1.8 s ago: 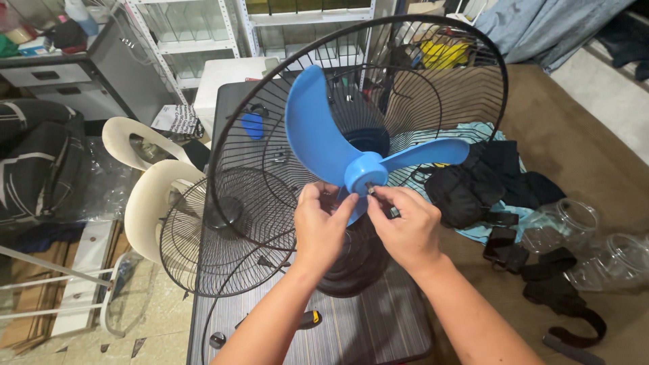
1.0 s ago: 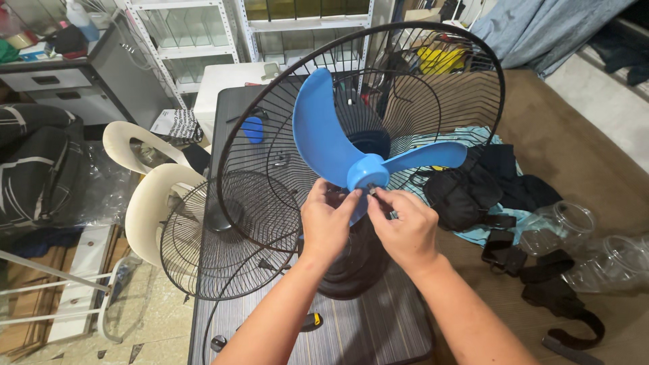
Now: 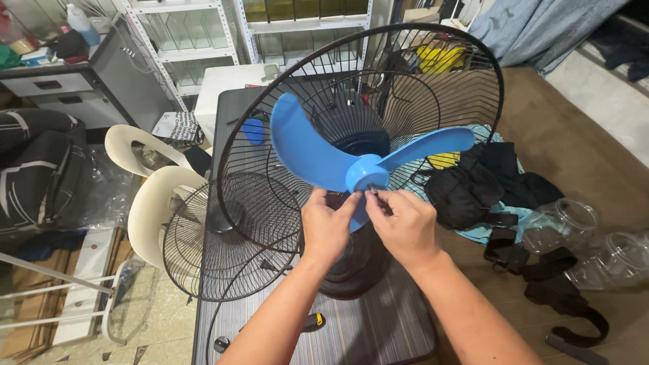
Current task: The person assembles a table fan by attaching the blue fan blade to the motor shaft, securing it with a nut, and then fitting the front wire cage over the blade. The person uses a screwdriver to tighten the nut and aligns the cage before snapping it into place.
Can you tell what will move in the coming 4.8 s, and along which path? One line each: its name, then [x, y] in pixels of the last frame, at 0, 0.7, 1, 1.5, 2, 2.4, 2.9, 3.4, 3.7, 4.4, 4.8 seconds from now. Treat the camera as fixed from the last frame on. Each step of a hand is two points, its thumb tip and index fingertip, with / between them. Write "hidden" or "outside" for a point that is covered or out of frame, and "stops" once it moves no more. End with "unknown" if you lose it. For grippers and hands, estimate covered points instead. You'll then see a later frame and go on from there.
right hand: [370, 195]/[378, 193] [372, 196]/[377, 191] [372, 197]/[377, 190] [370, 191]/[379, 197] [377, 183]/[368, 204] [374, 184]/[373, 194] [370, 200]/[375, 190] [371, 199]/[376, 190] [372, 198]/[378, 191] [370, 197]/[377, 187] [373, 193]/[377, 198]

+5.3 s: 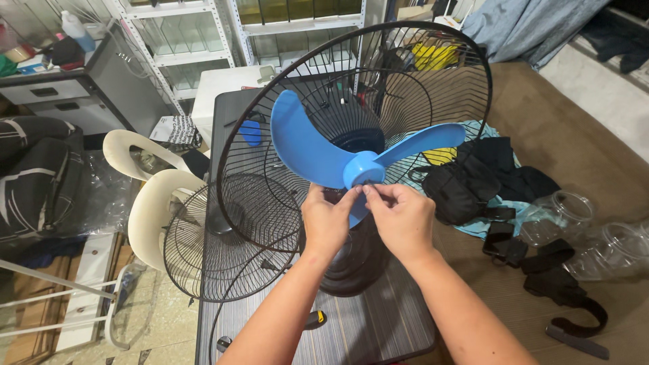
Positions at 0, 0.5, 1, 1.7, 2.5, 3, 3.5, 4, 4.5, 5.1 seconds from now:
right hand: [368, 188]/[374, 187] [374, 188]/[373, 190] [368, 189]/[372, 188] [371, 190]/[376, 181] [370, 187]/[377, 189] [369, 192]/[377, 183] [370, 186]/[374, 197] [381, 181]/[367, 198] stops

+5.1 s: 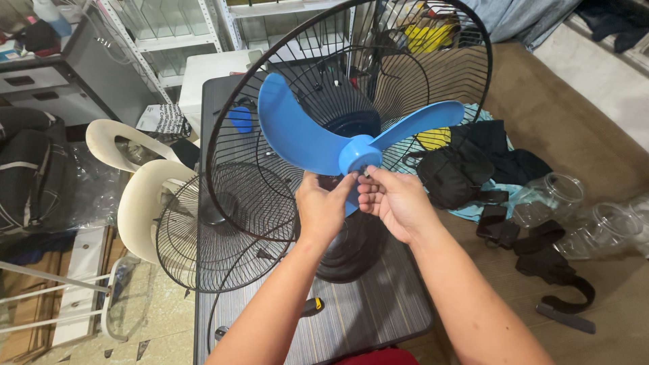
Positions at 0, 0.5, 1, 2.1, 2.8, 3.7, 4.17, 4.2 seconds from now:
right hand: [372, 170]/[364, 181] [364, 173]/[374, 170] [365, 180]/[371, 163] [363, 190]/[380, 164] [364, 175]/[380, 163] [364, 174]/[382, 155] stops

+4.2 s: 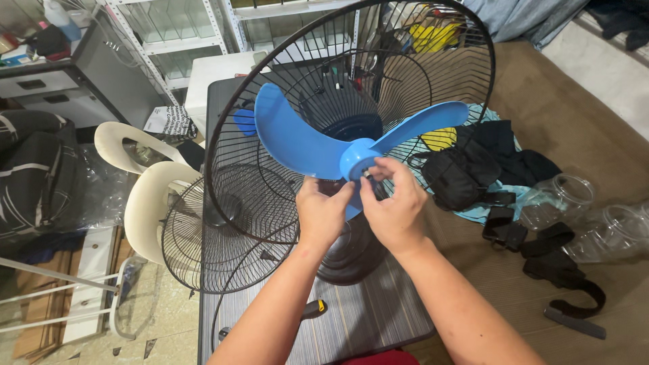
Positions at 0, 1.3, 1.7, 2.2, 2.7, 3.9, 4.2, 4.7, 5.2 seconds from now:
right hand: [364, 178]/[380, 159] [366, 180]/[382, 159] [365, 180]/[381, 157] [363, 180]/[384, 156] [363, 178]/[386, 154] [362, 177]/[372, 175] [362, 177]/[369, 182] [363, 174]/[369, 177] [367, 172]/[365, 184]

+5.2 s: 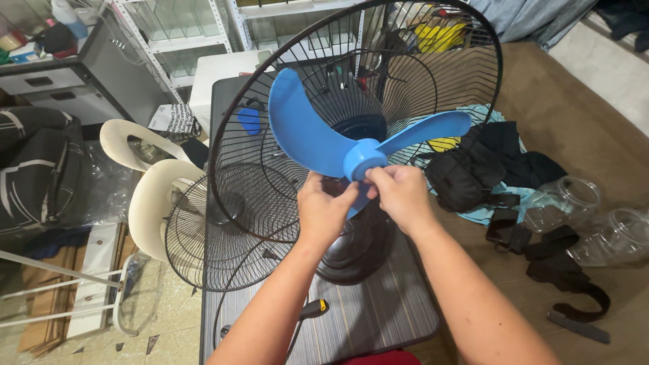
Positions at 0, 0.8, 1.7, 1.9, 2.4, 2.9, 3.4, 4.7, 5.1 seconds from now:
black-handled pliers: hidden hidden [272, 305] [272, 305] [265, 304] [278, 282] [367, 218] [368, 199] [371, 198]
left hand: [355, 184]/[339, 169] [354, 184]/[344, 172] [241, 307]/[232, 306] [238, 327]/[238, 323] [253, 314]/[257, 306] [264, 289]/[264, 283] [366, 207]/[358, 196] [360, 181]/[346, 173] [357, 177]/[346, 163]
right hand: [369, 170]/[367, 182] [362, 178]/[376, 180] [294, 293]/[289, 286] [285, 301]/[282, 298] [283, 299]/[274, 294] [288, 288]/[287, 273] [355, 231]/[374, 208] [352, 215]/[383, 185] [359, 214]/[382, 186]

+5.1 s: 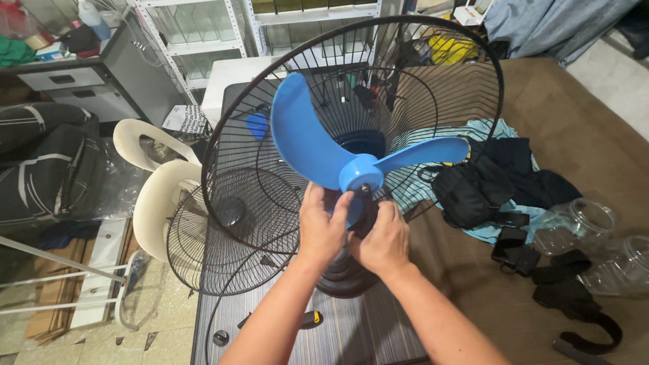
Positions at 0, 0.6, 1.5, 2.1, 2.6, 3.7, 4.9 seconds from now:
black-handled pliers: [365, 215] [359, 213] [359, 211] [370, 213] [378, 205] [351, 212] [354, 211]
right hand: [352, 230]/[376, 203] [337, 231]/[363, 213] [331, 224]/[359, 204] [362, 224]/[380, 208] [384, 220]/[391, 197] [324, 240]/[361, 202] [328, 221]/[359, 194]

